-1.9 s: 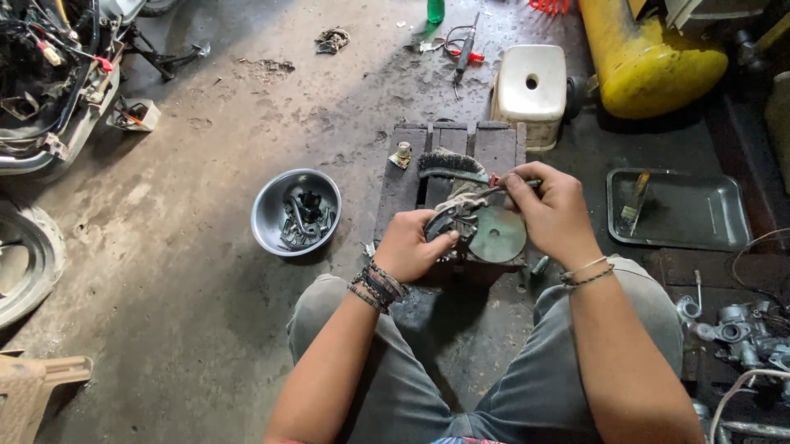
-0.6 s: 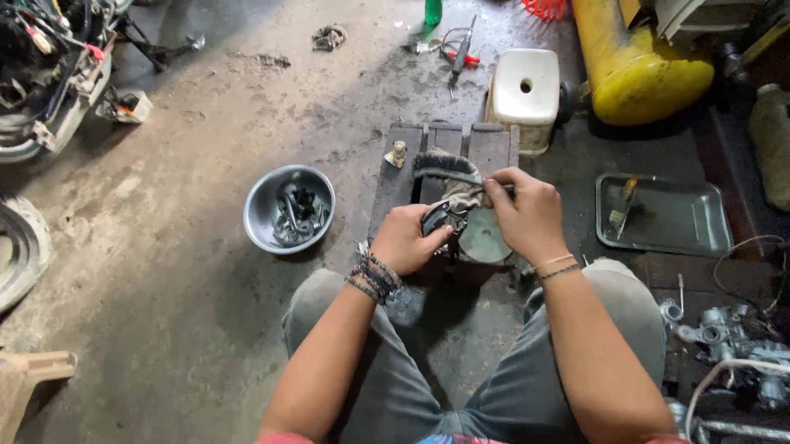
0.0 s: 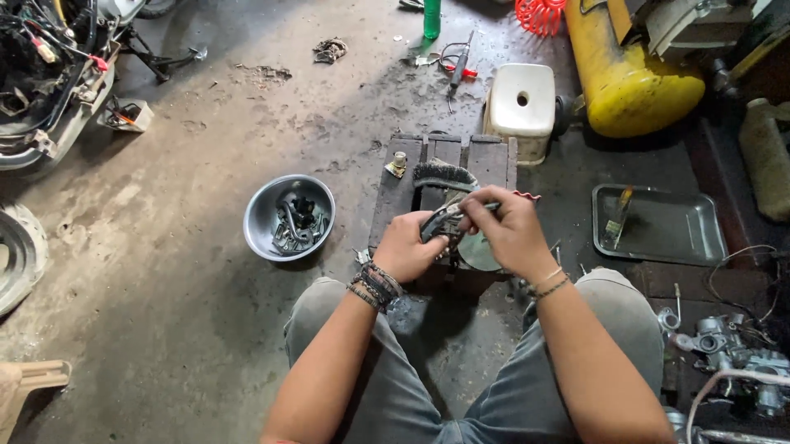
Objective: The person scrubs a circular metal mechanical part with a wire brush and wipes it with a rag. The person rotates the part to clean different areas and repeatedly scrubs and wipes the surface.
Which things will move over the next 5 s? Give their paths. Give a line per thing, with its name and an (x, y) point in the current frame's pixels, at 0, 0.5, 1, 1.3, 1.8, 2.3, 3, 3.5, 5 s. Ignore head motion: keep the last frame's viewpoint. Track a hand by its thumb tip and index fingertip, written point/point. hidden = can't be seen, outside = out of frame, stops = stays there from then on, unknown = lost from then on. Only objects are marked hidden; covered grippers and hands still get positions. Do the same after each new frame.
circular metal mechanical part: (444, 224) (446, 223) (444, 222) (436, 214) (439, 214) (447, 196) (441, 184) stops
thin metal scraping tool: (479, 207) (484, 200) (492, 198) (488, 201) (491, 189) (486, 186) (469, 172) (462, 179) (471, 172)
left hand: (445, 238)/(441, 235) (449, 236)/(444, 233) (448, 235)/(439, 234) (445, 226)/(433, 220) (447, 231)/(437, 222) (457, 208)/(442, 204) (436, 194)/(426, 182) stops
right hand: (468, 201)/(461, 210) (483, 191)/(476, 194) (493, 188)/(483, 192) (489, 193)/(483, 194) (498, 177)/(487, 180) (485, 175)/(476, 180) (466, 169)/(460, 161) (458, 172)/(453, 168) (466, 164)/(461, 162)

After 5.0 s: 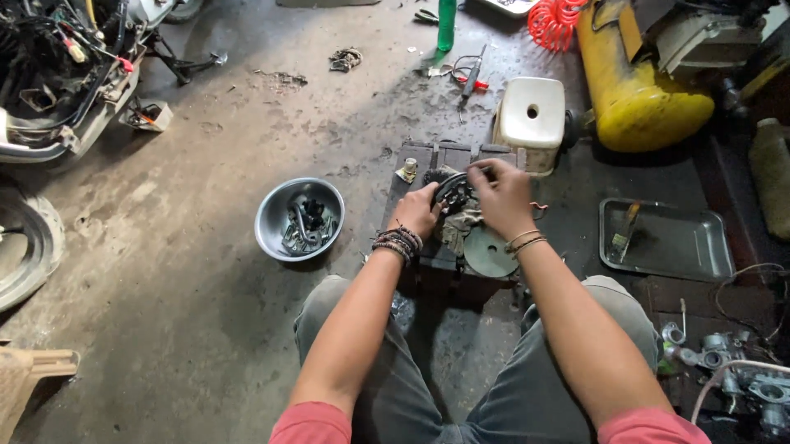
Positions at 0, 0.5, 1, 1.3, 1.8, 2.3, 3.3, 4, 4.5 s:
thin metal scraping tool: (478, 176) (475, 175) (478, 172) (495, 161) (486, 165) (481, 171) (469, 178) (486, 169) (465, 181)
left hand: (443, 203)/(440, 186) (444, 205)/(442, 186) (445, 204)/(441, 192) (446, 202)/(437, 202) (444, 201)/(436, 194) (442, 201)/(436, 192) (444, 205)/(438, 189) (446, 207)/(440, 194) (445, 206)/(439, 199)
right hand: (473, 168)/(469, 166) (470, 172)/(467, 168) (477, 171)/(471, 167) (502, 156)/(496, 154) (491, 161)/(485, 159) (474, 168)/(470, 165) (465, 174)/(461, 173) (493, 161)/(488, 161) (461, 178)/(456, 175)

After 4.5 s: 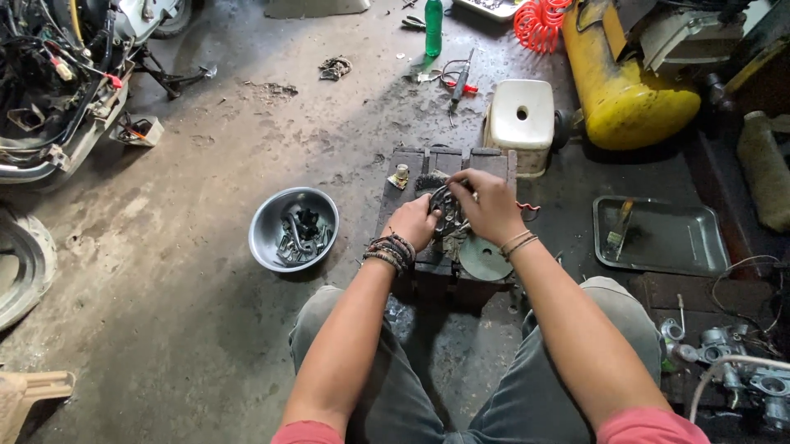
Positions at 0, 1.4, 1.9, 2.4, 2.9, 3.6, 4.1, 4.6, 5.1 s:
thin metal scraping tool: (458, 186) (473, 174) (473, 185) (467, 180) (458, 192) (468, 183) (472, 179) (467, 181) (477, 174)
left hand: (439, 211)/(433, 205) (434, 210)/(425, 197) (435, 210)/(426, 199) (446, 208)/(435, 198) (453, 221)/(442, 196) (453, 216)/(441, 213) stops
right hand: (453, 184)/(449, 180) (475, 170)/(470, 167) (476, 180)/(476, 179) (467, 178)/(464, 174) (455, 192)/(450, 186) (467, 184)/(460, 180) (477, 171)/(473, 169) (464, 178)/(463, 176) (483, 167)/(478, 166)

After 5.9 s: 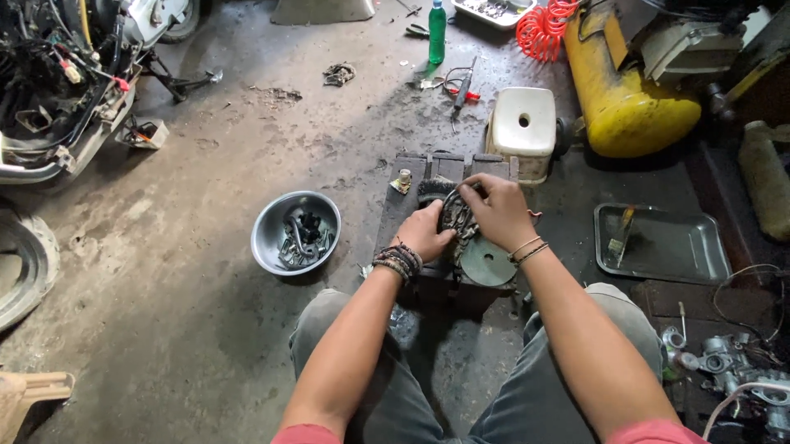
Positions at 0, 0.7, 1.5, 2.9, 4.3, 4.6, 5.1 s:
thin metal scraping tool: (467, 190) (479, 184) (478, 184) (461, 185) (479, 179) (453, 203) (472, 184)
left hand: (456, 233)/(443, 216) (447, 233)/(439, 216) (444, 228)/(446, 197) (440, 227)/(430, 216) (443, 223)/(437, 212) (442, 218)/(438, 205) (445, 218)/(441, 205)
right hand: (464, 189)/(461, 185) (486, 171)/(479, 175) (482, 174)/(476, 174) (459, 185)/(452, 183) (486, 168)/(481, 170) (451, 207)/(446, 201) (470, 180)/(463, 178)

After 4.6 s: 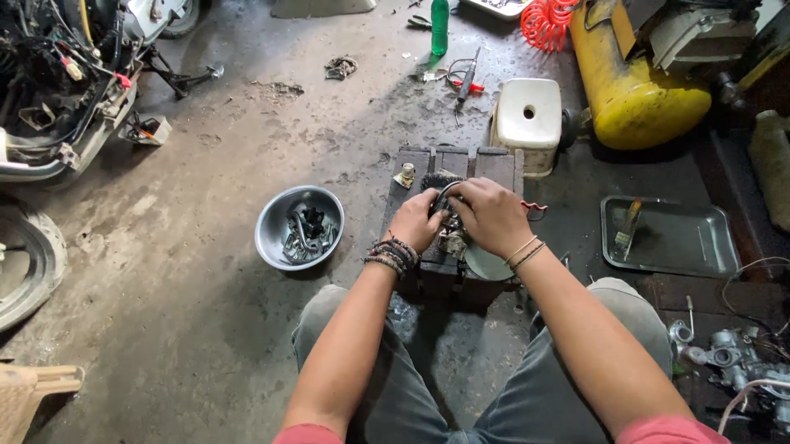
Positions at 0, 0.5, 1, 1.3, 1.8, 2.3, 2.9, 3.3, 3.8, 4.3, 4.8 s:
thin metal scraping tool: (457, 197) (476, 178) (483, 182) (474, 182) (483, 178) (479, 175) (479, 177) stops
left hand: (446, 212)/(442, 199) (449, 212)/(445, 199) (443, 212)/(446, 197) (443, 211)/(445, 196) (448, 206)/(440, 196) (454, 214)/(451, 212) (449, 218)/(442, 214) (449, 217)/(442, 216) (446, 218)/(439, 215) (446, 208)/(440, 198) (446, 210)/(442, 199)
right hand: (455, 200)/(450, 195) (475, 174)/(467, 171) (487, 172)/(481, 172) (474, 177)/(470, 177) (489, 167)/(486, 169) (480, 171)/(477, 169) (479, 176)/(473, 175) (478, 173)/(473, 174) (477, 174)/(474, 174) (468, 179)/(465, 176) (474, 174)/(469, 172)

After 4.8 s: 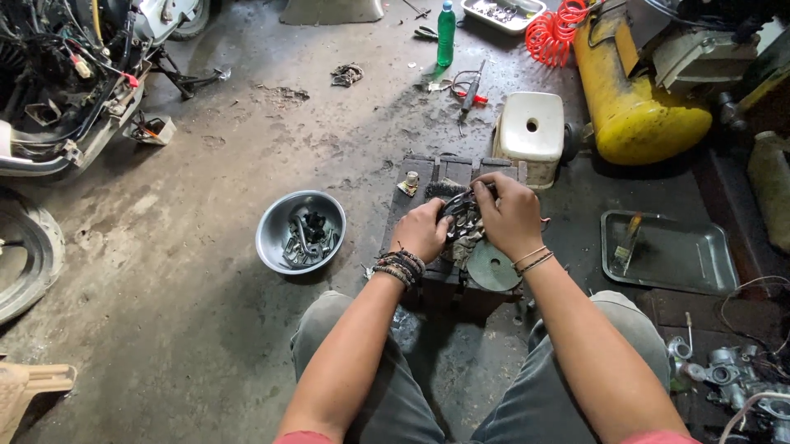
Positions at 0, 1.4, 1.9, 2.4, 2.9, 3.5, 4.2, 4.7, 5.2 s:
circular metal mechanical part: (459, 213) (445, 190) (445, 184) (447, 185) (444, 178) (444, 182) (448, 195) (450, 201) (440, 183)
thin metal scraping tool: (478, 189) (462, 187) (464, 198) (484, 191) (493, 187) (492, 169) (479, 196) (475, 203) (484, 188)
left hand: (449, 219)/(446, 208) (422, 197)/(427, 194) (438, 204)/(428, 196) (439, 206)/(428, 200) (434, 203)/(426, 198) (440, 205)/(428, 204) (440, 203)/(432, 202) (452, 204)/(440, 208) (436, 203)/(429, 197)
right hand: (479, 184)/(474, 182) (472, 196)/(464, 187) (477, 202)/(477, 200) (488, 189)/(483, 191) (496, 189)/(494, 187) (499, 176)/(498, 172) (483, 200)/(485, 195) (484, 204)/(483, 198) (488, 191)/(491, 187)

